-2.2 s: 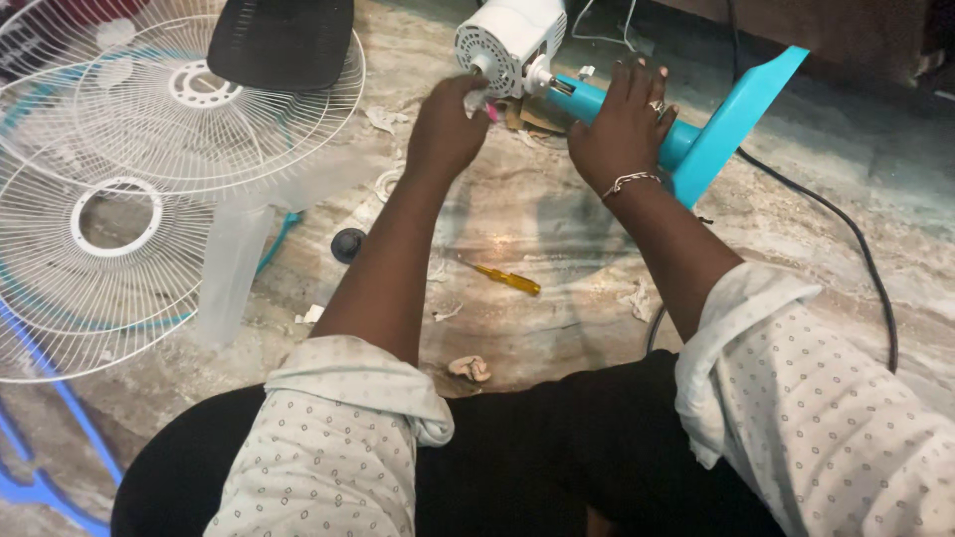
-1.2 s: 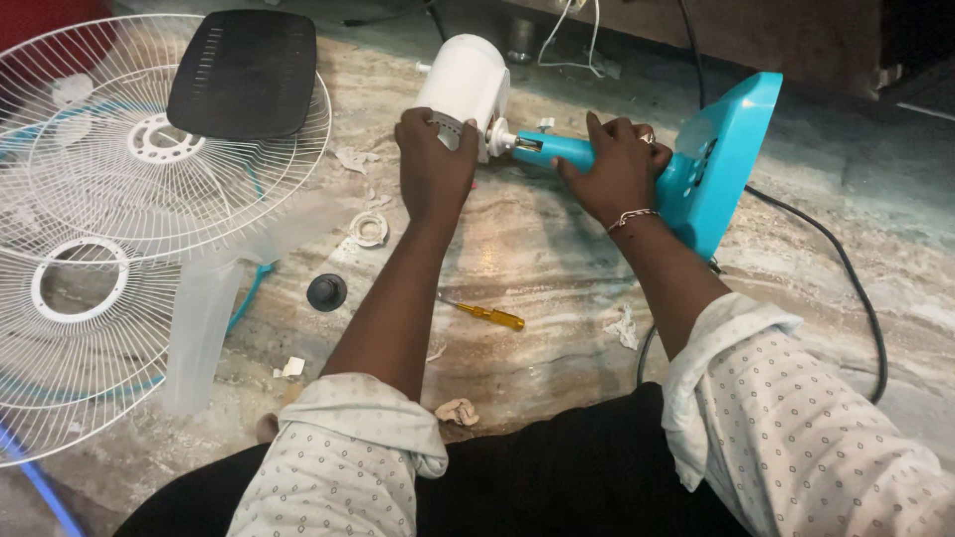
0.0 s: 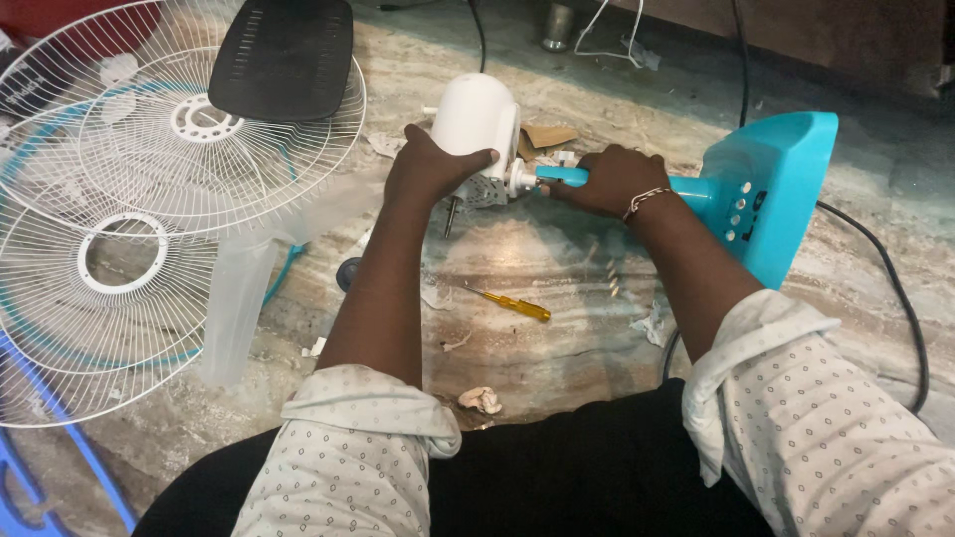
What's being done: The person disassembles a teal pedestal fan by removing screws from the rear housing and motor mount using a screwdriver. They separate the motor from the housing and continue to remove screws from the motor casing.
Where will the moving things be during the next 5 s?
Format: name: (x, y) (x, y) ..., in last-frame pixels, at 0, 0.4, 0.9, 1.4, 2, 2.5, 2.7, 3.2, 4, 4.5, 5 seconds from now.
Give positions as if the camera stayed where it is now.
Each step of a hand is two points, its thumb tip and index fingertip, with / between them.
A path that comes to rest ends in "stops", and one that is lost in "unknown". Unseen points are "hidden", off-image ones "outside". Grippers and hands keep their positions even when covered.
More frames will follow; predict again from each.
teal fan stand with white motor: (627, 186) (623, 185) (605, 177) (602, 174) (605, 168) stops
left hand: (494, 158)/(420, 137) (487, 167)/(431, 150) (477, 185)/(392, 119) (472, 191)/(397, 132) (538, 161)/(541, 127) (554, 159)/(532, 133) (551, 149)/(530, 140) (552, 162)/(539, 108) (531, 156)/(538, 123) (517, 153)/(534, 115) (521, 151)/(532, 143)
right hand: (548, 196)/(586, 180) (543, 205)/(573, 182) (547, 205)/(554, 147) (548, 205)/(550, 149) (543, 192)/(547, 140) (543, 193)/(545, 143) (542, 190)/(546, 122) (546, 178)/(551, 131) (541, 168)/(560, 126) (558, 160)/(565, 117) (572, 150)/(576, 94)

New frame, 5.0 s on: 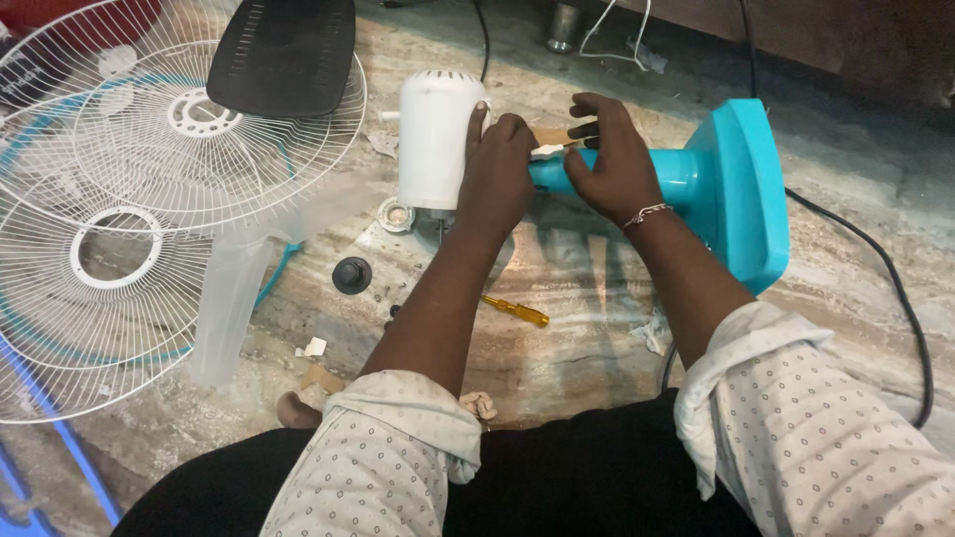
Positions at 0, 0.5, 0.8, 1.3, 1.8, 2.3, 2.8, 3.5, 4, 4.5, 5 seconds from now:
left hand: (521, 153)/(533, 146) (528, 158)/(535, 158) (524, 150)/(539, 135) (529, 159)/(530, 160) (531, 161)/(527, 171) (521, 149)/(539, 131) (525, 150)/(532, 126) (522, 149)/(530, 144) stops
right hand: (572, 154)/(577, 98) (554, 168)/(564, 141) (563, 160)/(551, 135) (541, 174)/(561, 136) (560, 157)/(568, 108) (575, 158)/(576, 86) (547, 163)/(567, 98) (565, 147)/(573, 88) (537, 165)/(568, 122) (561, 152)/(562, 110) (535, 165)/(551, 107)

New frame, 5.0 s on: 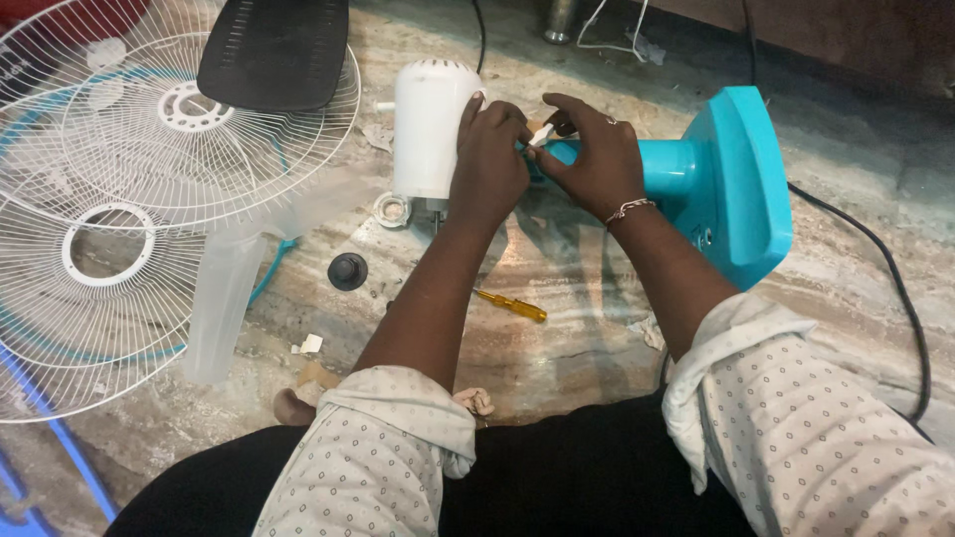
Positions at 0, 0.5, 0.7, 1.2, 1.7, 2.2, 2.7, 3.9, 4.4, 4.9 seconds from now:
teal fan stand with white motor: (607, 164) (608, 162) (609, 162) (610, 158) (610, 162) (608, 166) (599, 169) (629, 164) (640, 180) (634, 159)
small white wing knob: (540, 136) (544, 133) (543, 135) (541, 129) (547, 114) (501, 129) hidden hidden hidden hidden
left hand: (522, 146)/(526, 139) (520, 145)/(529, 139) (516, 147)/(528, 130) (523, 149)/(532, 144) (542, 130)/(537, 114) (505, 136)/(485, 141) (398, 253)/(382, 258) (444, 180)/(450, 124) (446, 114)/(444, 109) (457, 75)/(442, 68)
right hand: (532, 160)/(547, 101) (535, 149)/(545, 103) (550, 143)/(542, 104) (536, 154)/(544, 121) (561, 122)/(564, 92) (533, 180)/(538, 134) (535, 183)/(530, 147) (560, 176)/(548, 136) (567, 184)/(555, 147) (551, 191)/(558, 121)

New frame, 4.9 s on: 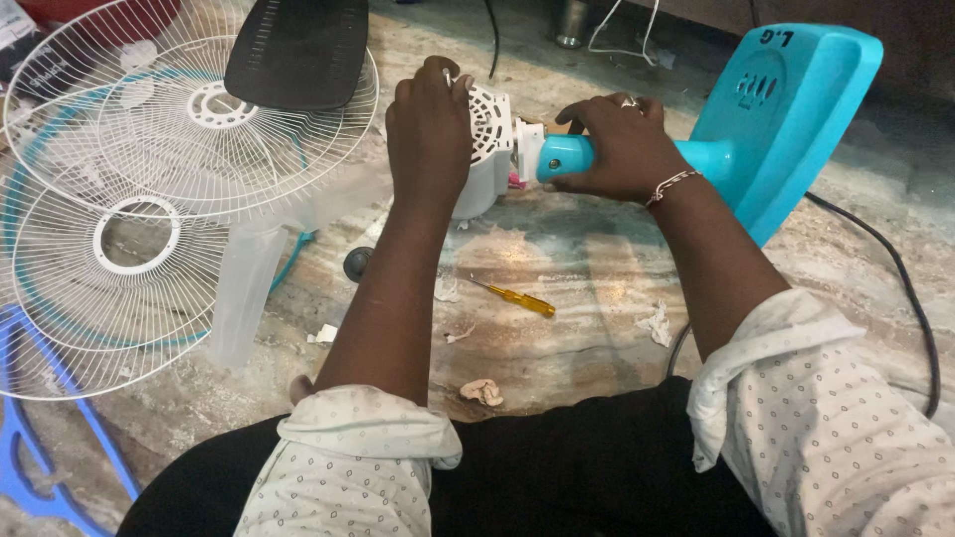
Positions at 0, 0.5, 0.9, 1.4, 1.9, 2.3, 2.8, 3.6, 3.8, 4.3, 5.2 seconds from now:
teal fan stand with white motor: (642, 161) (630, 151) (622, 155) (621, 150) (615, 155) (610, 157) (611, 155) (609, 149) (615, 150) stops
yellow screwdriver: (518, 298) (518, 298) (518, 298) (518, 298) (518, 293) (505, 242) (570, 134) (580, 136) (596, 116) (582, 111) (576, 101)
left hand: (468, 78)/(454, 72) (466, 88)/(444, 79) (455, 93)/(435, 80) (488, 94)/(447, 65) (456, 95)/(445, 84) (450, 95)/(435, 79) (452, 89)/(423, 59) (493, 154)/(480, 88) (530, 170)/(501, 103) (532, 165)/(493, 105) (536, 163)/(495, 104)
right hand: (559, 192)/(567, 124) (542, 189)/(559, 119) (556, 185)/(554, 131) (547, 181)/(542, 107) (506, 303)/(523, 274) (519, 257)/(522, 244) (570, 136)/(570, 121) (589, 123)/(589, 123) (591, 107)/(606, 104) (572, 108)/(580, 102) (562, 107)/(581, 72)

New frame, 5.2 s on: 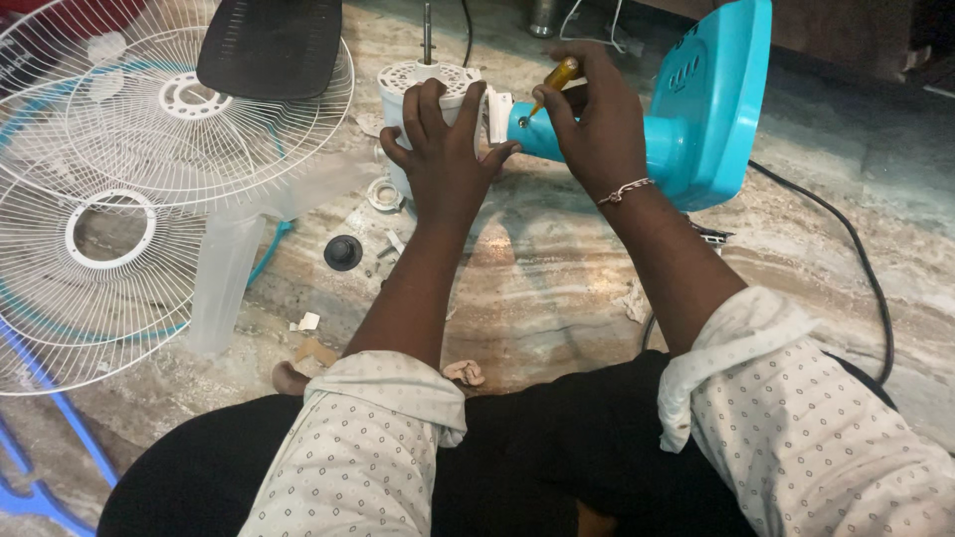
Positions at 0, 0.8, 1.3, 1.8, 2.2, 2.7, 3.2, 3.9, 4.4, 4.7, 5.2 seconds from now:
yellow screwdriver: (554, 85) (545, 96) (545, 83) (531, 87) (540, 86) (544, 85) (547, 84) (545, 90) (537, 94) (549, 86) (545, 85)
right hand: (541, 93)/(559, 58) (543, 77)/(542, 29) (536, 79)/(533, 42) (537, 88)/(516, 36) (534, 86)/(529, 33) (539, 85)/(542, 40) (536, 87)/(543, 33) (542, 96)/(536, 52) (542, 104)/(525, 61) (542, 85)/(541, 46) (549, 84)/(543, 34)

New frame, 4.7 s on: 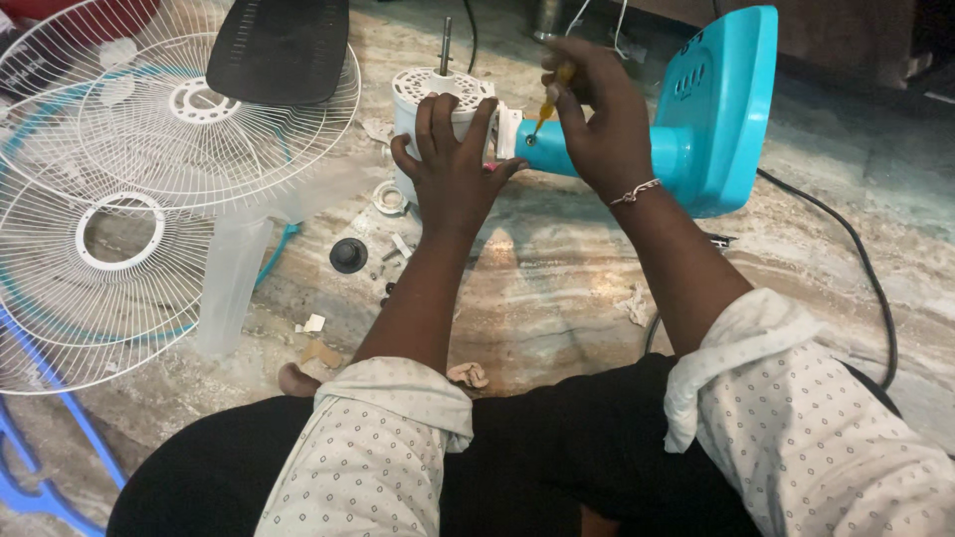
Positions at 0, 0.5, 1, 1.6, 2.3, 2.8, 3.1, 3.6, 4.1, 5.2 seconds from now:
yellow screwdriver: (554, 94) (549, 93) (553, 99) (550, 246) (557, 195) (560, 169) (564, 143) (563, 85) (552, 94) (546, 99)
right hand: (546, 92)/(545, 55) (553, 92)/(548, 43) (564, 99)/(551, 51) (542, 153)/(524, 135) (573, 221)/(575, 206) (539, 205)/(551, 214) (556, 155)/(557, 149) (550, 98)/(573, 47) (539, 106)/(560, 57) (538, 114)/(543, 52)

